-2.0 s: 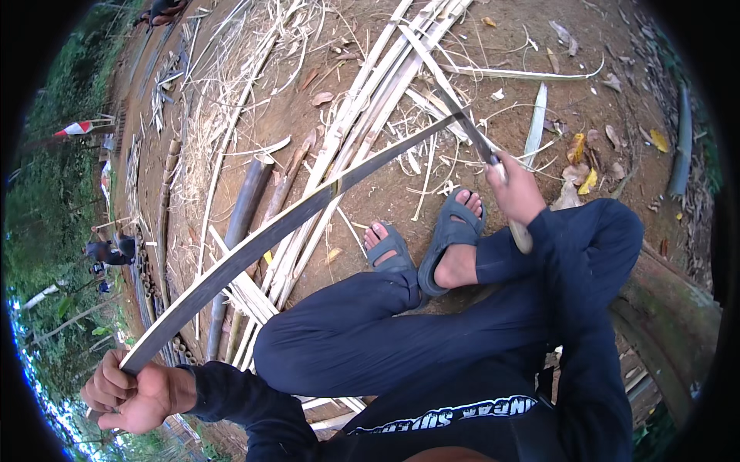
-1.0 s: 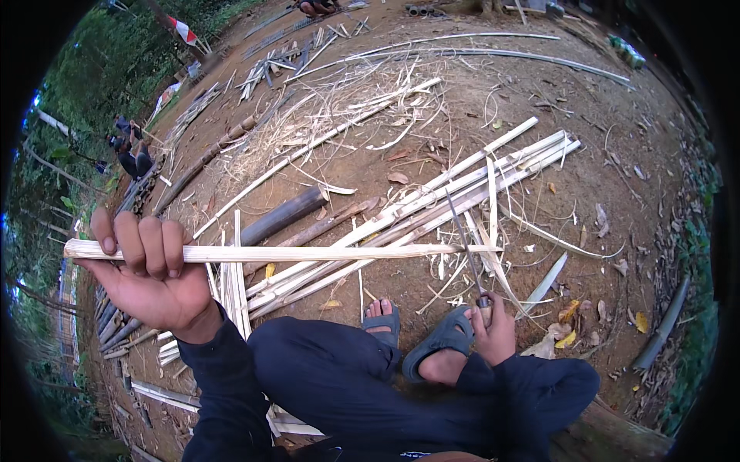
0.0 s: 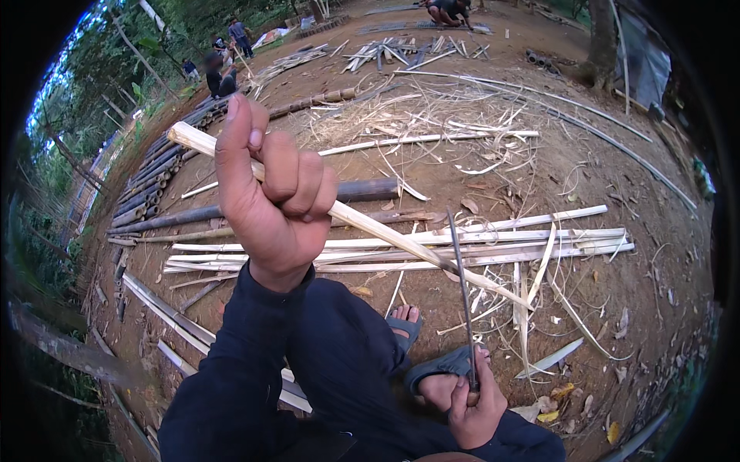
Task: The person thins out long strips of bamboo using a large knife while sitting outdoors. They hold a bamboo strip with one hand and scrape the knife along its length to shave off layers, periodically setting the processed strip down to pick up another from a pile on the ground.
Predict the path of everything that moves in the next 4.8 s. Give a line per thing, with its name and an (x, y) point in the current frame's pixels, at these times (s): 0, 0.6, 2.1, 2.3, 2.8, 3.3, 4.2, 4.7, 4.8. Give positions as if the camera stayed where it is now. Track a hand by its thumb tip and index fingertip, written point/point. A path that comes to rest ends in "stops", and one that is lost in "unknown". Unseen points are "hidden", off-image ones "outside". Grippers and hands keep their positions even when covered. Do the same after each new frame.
bamboo strip with dark skin: (364, 223) (355, 221) (429, 278) (430, 275) (413, 277) (387, 276) (343, 206) (325, 215) (317, 212)
large knife with wooden handle: (467, 312) (525, 320) (460, 315) (434, 309) (483, 323) (506, 337) (520, 317) (530, 315) (519, 306)
left hand: (223, 109)/(249, 137) (228, 117)/(254, 146) (196, 172)/(227, 203) (196, 165)/(253, 167) (192, 163)/(222, 202) (178, 181)/(202, 215) (245, 108)/(266, 135) (263, 118)/(272, 145) (250, 117)/(270, 152)
right hand: (474, 377)/(485, 350) (515, 363)/(522, 353) (453, 387)/(477, 357) (438, 396)/(458, 363) (474, 385)/(494, 358) (490, 370)/(502, 354) (515, 344)/(522, 336) (526, 352)/(537, 342) (516, 346)/(528, 334)

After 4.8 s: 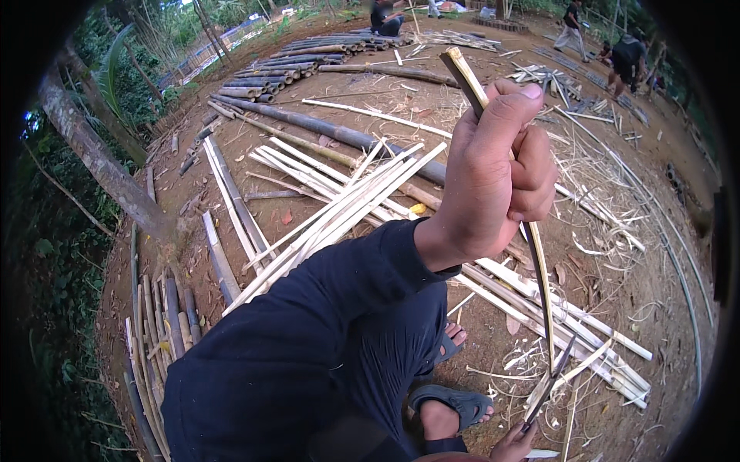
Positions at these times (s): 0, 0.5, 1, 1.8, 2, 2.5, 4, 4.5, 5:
bamboo strip with dark skin: (531, 229) (513, 213) (454, 151) (620, 154) (635, 214) (588, 195) (635, 262) (624, 233) (569, 208)
large knife with wooden handle: (546, 393) (538, 421) (539, 403) (533, 419) stops
left hand: (521, 82)/(525, 134) (490, 79)/(493, 122) outside/(418, 40) unknown
right hand: (519, 424)/(533, 421) (523, 433)/(533, 436) (528, 400)/(553, 395) (528, 350)/(523, 337) (547, 341)/(528, 330) (530, 341)/(503, 346) (575, 355)/(528, 335) (564, 347)/(553, 339) (547, 347)/(545, 344)

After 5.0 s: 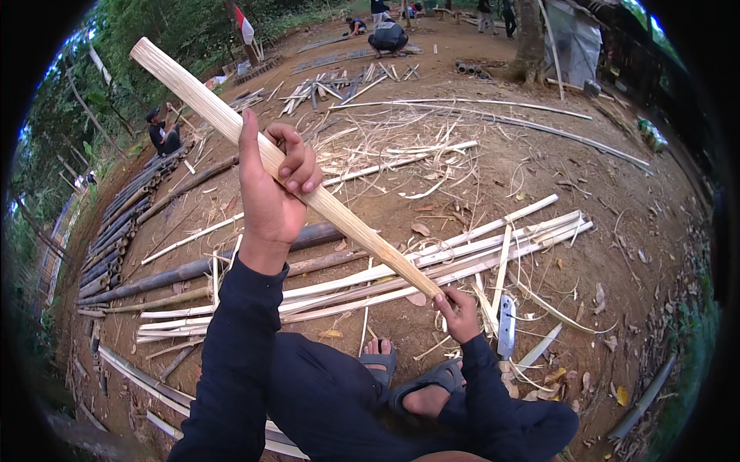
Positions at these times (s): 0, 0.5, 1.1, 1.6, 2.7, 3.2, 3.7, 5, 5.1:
bamboo strip with dark skin: (330, 208) (390, 202) (411, 190) (425, 224) (413, 280) (399, 280) (404, 277) (439, 291) (453, 279)
large knife with wooden handle: (505, 337) (501, 336) (514, 329) (462, 284) (458, 305) (441, 306) (459, 305) (490, 314) (492, 305)
left hand: (242, 114)/(287, 144) (325, 100)/(357, 156) (343, 57)/(379, 115) (337, 76)/(367, 136) (289, 170)/(319, 232) (264, 176)/(294, 233) (267, 150)/(288, 216) (347, 230)/(350, 282) (348, 210)/(365, 262)
right hand: (438, 295)/(436, 294) (487, 360)/(504, 355) (504, 342)/(520, 345) (453, 343)/(470, 314) (445, 365)/(461, 330) (432, 369)/(446, 333) (457, 350)/(465, 325) (474, 351)/(484, 332) (478, 345)/(488, 327)

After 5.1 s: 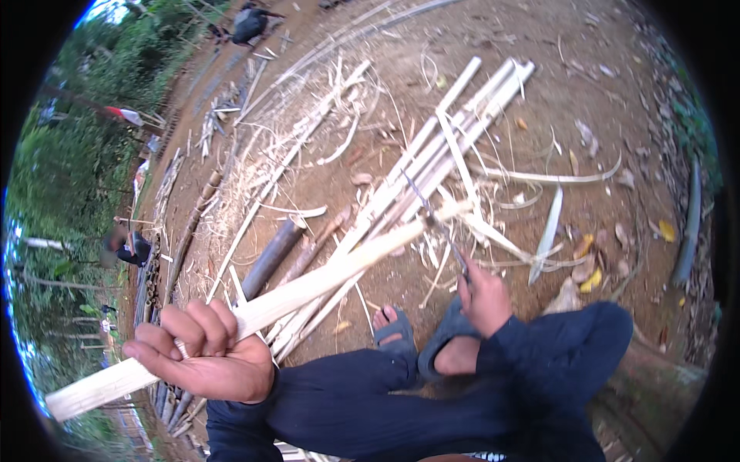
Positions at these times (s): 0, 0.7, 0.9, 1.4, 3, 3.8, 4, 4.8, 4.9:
bamboo strip with dark skin: (306, 288) (256, 304) (276, 287) (248, 296) (256, 299) (244, 317) (244, 320) (283, 297) (286, 307)
large knife with wooden handle: (445, 234) (444, 238) (440, 239) (423, 231) (376, 270) (383, 264) (412, 247) (422, 240) (377, 267)
left hand: (129, 345)/(179, 356) (133, 317)/(178, 326) (144, 309)/(184, 315) (133, 307)/(175, 316) (136, 309)/(181, 319) (138, 328)/(189, 328) (144, 332)/(202, 329) (144, 321)/(197, 323) (142, 328)/(191, 330)
right hand: (463, 279)/(464, 253) (463, 278)/(462, 252) (458, 285)/(457, 261) (450, 275)/(448, 252) (419, 328)/(412, 296) (419, 327)/(415, 291) (437, 310)/(436, 275) (445, 299)/(443, 265) (429, 315)/(424, 283)

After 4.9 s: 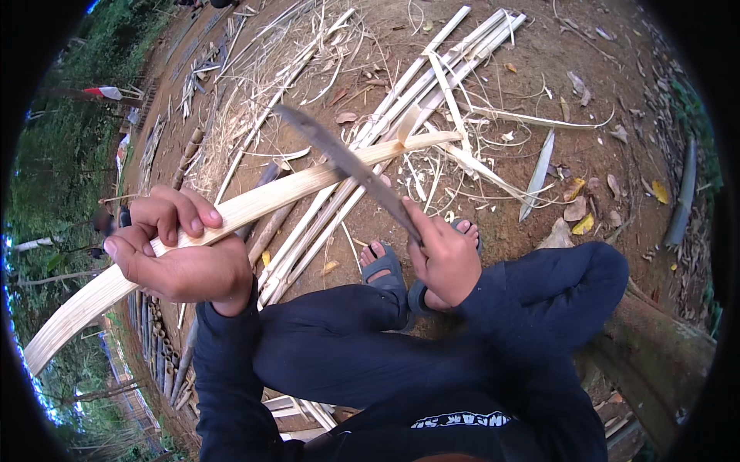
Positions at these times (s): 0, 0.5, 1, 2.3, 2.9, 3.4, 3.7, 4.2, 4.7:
bamboo strip with dark skin: (272, 196) (273, 176) (255, 174) (281, 175) (224, 199) (213, 200) (217, 197) stops
large knife with wooden handle: (370, 181) (400, 155) (438, 144) (469, 157) (452, 149) (475, 151) (453, 149) (472, 148) (472, 147)
left hand: (107, 231)/(162, 233) (102, 225)/(160, 226) (104, 212)/(157, 217) (117, 217)/(162, 226) (120, 214)/(170, 220) (108, 217)/(148, 227) (113, 207)/(152, 219) (111, 209)/(152, 219) (109, 209)/(145, 223)
right hand: (426, 233)/(421, 198) (444, 208)/(441, 179) (458, 197)/(458, 171) (474, 189)/(481, 174) (474, 184)/(480, 171) (482, 184)/(490, 176) (469, 185)/(474, 173) (478, 182)/(485, 174) (478, 183)/(484, 176)

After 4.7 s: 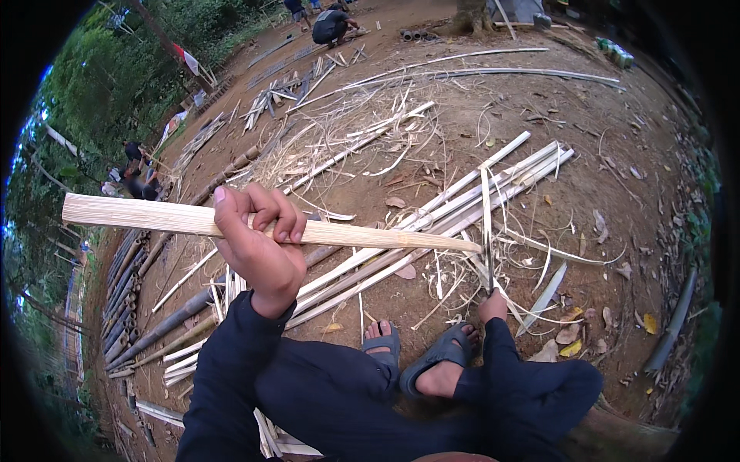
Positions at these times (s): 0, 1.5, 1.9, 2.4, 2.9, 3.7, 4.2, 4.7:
bamboo strip with dark skin: (321, 232) (278, 242) (298, 269) (332, 232) (351, 160) (353, 125) (288, 185) (347, 184)
large knife with wooden handle: (490, 268) (494, 288) (494, 288) (494, 288) (494, 288) (494, 288) (494, 288) (501, 284)
left hand: (220, 187)/(244, 220) (207, 174)/(211, 184) (230, 184)/(241, 180) (278, 181)/(300, 189) (355, 178)/(371, 190) (234, 142)/(290, 125) (165, 119)/(183, 123) (226, 111)/(258, 127)
right hand: (484, 300)/(491, 295) (488, 361)/(487, 368) (455, 389)/(445, 409) (428, 379)/(418, 389) (405, 366)/(403, 366) (444, 297)/(446, 303) (469, 278)/(475, 274) (502, 320)/(522, 308)

